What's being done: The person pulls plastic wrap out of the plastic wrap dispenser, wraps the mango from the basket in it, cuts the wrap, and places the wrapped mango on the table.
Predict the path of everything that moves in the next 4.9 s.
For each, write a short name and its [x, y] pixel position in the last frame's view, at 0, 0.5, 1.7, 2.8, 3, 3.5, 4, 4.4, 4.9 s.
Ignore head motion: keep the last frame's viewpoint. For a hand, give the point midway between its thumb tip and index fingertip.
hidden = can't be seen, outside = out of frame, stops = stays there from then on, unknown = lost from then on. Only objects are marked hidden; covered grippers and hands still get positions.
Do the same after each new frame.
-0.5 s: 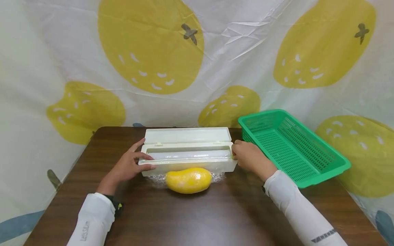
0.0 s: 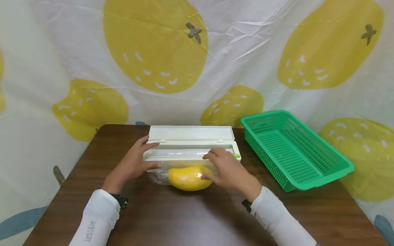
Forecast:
yellow mango in clear plastic wrap: [190, 178] [188, 179] [211, 172] [203, 163] [206, 159] [214, 155] [201, 152] [197, 154] [201, 155]
left hand: [159, 153] [153, 156] [203, 176] [197, 159] [204, 160] [196, 145] [179, 134] [176, 138] [186, 140]
right hand: [202, 163] [190, 176] [184, 172] [211, 144] [210, 143] [220, 140] [221, 138] [217, 142] [210, 149]

